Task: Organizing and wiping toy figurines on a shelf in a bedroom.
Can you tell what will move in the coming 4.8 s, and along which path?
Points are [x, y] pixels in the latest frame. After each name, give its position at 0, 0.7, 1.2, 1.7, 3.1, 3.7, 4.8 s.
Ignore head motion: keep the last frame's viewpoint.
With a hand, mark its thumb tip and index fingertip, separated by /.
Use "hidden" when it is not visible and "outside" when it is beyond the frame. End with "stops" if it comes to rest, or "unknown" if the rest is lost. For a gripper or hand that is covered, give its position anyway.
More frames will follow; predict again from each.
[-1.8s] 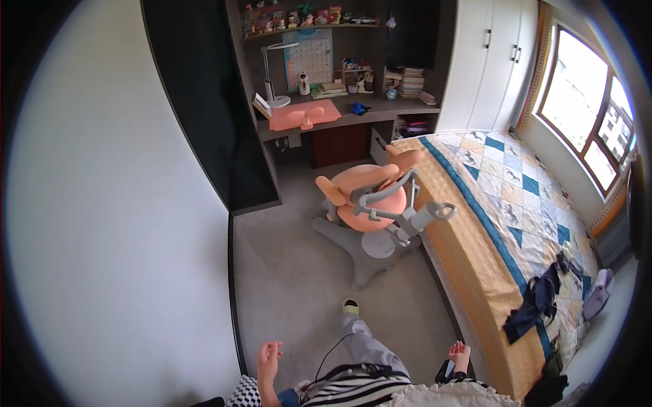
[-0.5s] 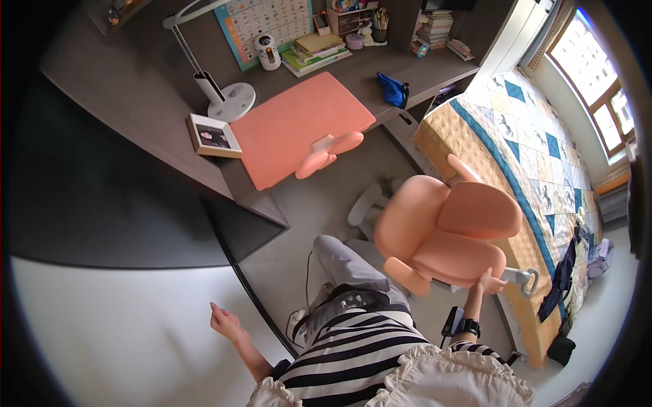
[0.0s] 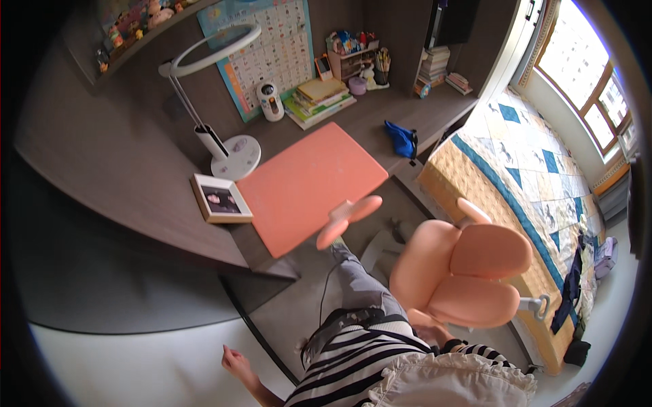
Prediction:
pink swivel chair: [458, 273] [462, 207] stops
blue and dark gray cleaning cloth: [401, 140] [399, 147] [399, 154] [389, 154] [287, 169] [306, 203] [300, 204]
left hand: [221, 345]/[234, 358] [336, 231]/[328, 214] [317, 231]/[301, 219] [303, 188]/[299, 181] [244, 168]/[257, 163] [298, 178]/[299, 178] [250, 189]/[243, 185]
right hand: [413, 329]/[413, 333] [399, 141]/[411, 129] [398, 150]/[403, 140] [396, 140]/[379, 141] [298, 145]/[290, 145] [306, 181]/[297, 179] [360, 201]/[342, 195]

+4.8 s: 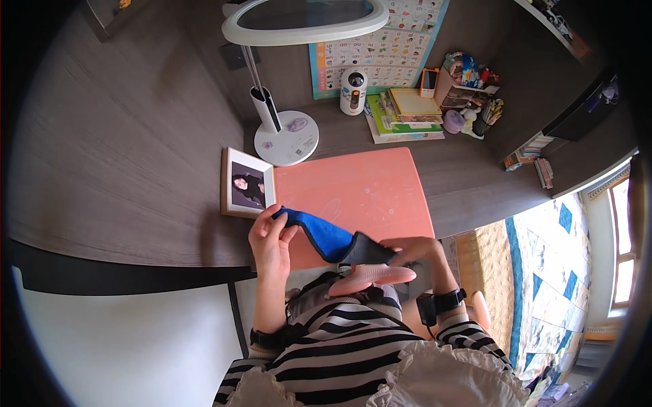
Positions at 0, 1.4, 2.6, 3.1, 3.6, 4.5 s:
blue and dark gray cleaning cloth: [332, 241] [350, 190] [348, 231] [372, 231] [375, 229] [388, 233]
left hand: [284, 216]/[278, 206] [275, 199]/[272, 194] [319, 227]/[315, 217] [346, 231]/[347, 214] [295, 197]/[290, 180] outside
right hand: [393, 266]/[379, 246] [430, 182]/[428, 176] [381, 215]/[384, 212] [372, 244]/[363, 226] [373, 247]/[377, 222] [372, 242]/[379, 220]

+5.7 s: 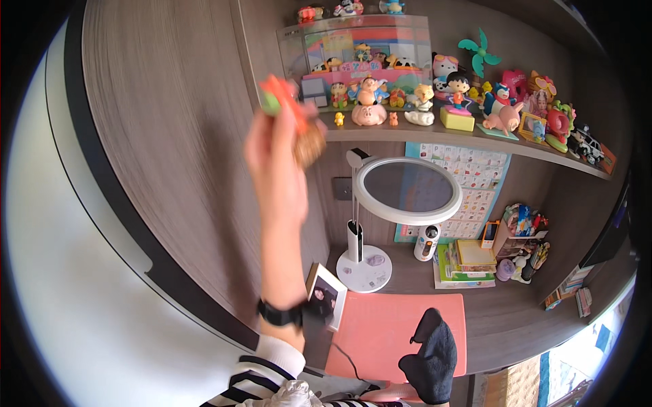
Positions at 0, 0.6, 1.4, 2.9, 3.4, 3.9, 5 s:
blue and dark gray cleaning cloth: [431, 356] [420, 337] [428, 362] [437, 362] [436, 371] [442, 364] [434, 371]
green and orange figurine on a brown base: [291, 119] [360, 335] [396, 357] [400, 368] [407, 357] [397, 367] [405, 360]
left hand: [280, 112]/[281, 91] [348, 317]/[380, 324] [401, 360]/[396, 355] [409, 350]/[412, 368] [409, 360]/[405, 357] [406, 348]/[408, 369] [407, 363]/[404, 358]
right hand: [412, 361]/[419, 338] [405, 328]/[415, 299] [416, 354]/[407, 340] [422, 365]/[409, 343] [416, 366]/[408, 350] [425, 371]/[422, 356] [418, 373]/[409, 366]

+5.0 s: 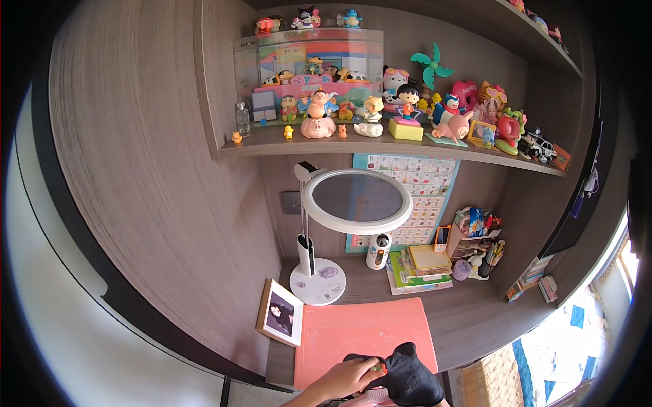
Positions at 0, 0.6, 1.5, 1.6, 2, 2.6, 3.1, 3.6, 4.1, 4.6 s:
blue and dark gray cleaning cloth: [410, 376] [415, 366] [408, 368] [411, 369] [401, 376] [397, 380] [397, 370] [392, 372] [397, 364] [399, 365]
green and orange figurine on a brown base: [378, 369] [362, 376] [366, 367] [367, 367] [366, 372] [365, 371] [369, 354] [374, 359] [366, 355] [366, 358]
left hand: [381, 371]/[377, 367] [367, 359]/[369, 380] [364, 374]/[374, 358] [366, 377]/[373, 361] [375, 380]/[368, 364] [372, 373]/[367, 360] [369, 357]/[365, 343] [375, 363]/[377, 344] [370, 358]/[360, 352] [373, 360]/[363, 354]
right hand: [393, 380]/[383, 374] [403, 364]/[391, 352] [391, 376]/[394, 357] [388, 377]/[391, 359] [382, 384]/[387, 362] [382, 398]/[384, 365] [375, 382]/[375, 356] [368, 376]/[380, 351] [381, 376]/[375, 353] [381, 374]/[381, 363]

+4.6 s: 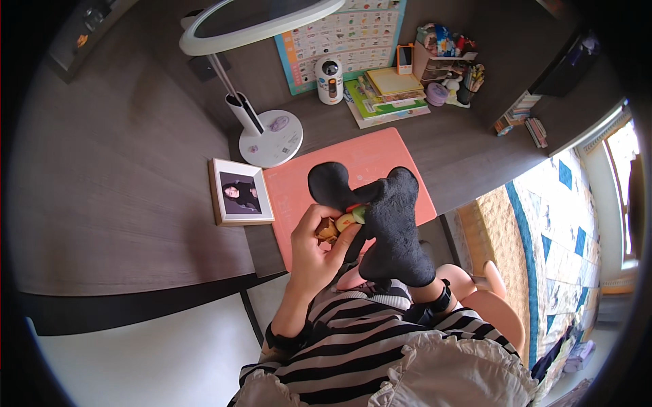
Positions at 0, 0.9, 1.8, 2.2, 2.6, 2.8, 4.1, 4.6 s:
blue and dark gray cleaning cloth: [389, 224] [514, 293] [388, 293] [381, 305] [397, 310] [388, 307] [409, 270] [417, 271]
green and orange figurine on a brown base: [341, 223] [310, 233] [335, 290] [335, 291] [373, 285] [364, 280] [394, 235] [404, 236]
left hand: [352, 224]/[336, 219] [314, 227]/[302, 222] [351, 294]/[336, 278] [349, 300]/[333, 280] [328, 304]/[321, 247] outside unknown
right hand: [369, 241]/[363, 227] [496, 285]/[505, 281] [361, 295]/[358, 266] [359, 307]/[365, 287] [367, 302]/[385, 269] [354, 299]/[365, 268] [375, 269]/[393, 236] [379, 278]/[389, 258]

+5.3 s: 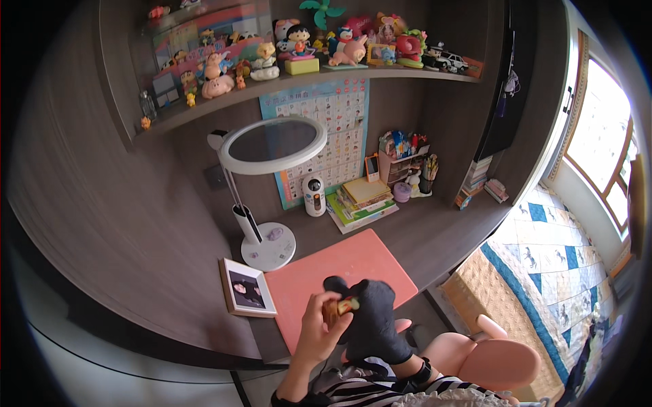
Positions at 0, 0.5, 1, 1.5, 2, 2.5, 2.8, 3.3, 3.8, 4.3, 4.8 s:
right hand: [352, 324]/[352, 296] [356, 335]/[354, 322] [358, 339]/[355, 321] [364, 338]/[359, 324] [355, 343]/[342, 300] [351, 337]/[346, 301] [361, 338]/[353, 302] [358, 330]/[349, 301] [366, 329]/[355, 304] [362, 341]/[350, 310] [350, 335]/[351, 313]

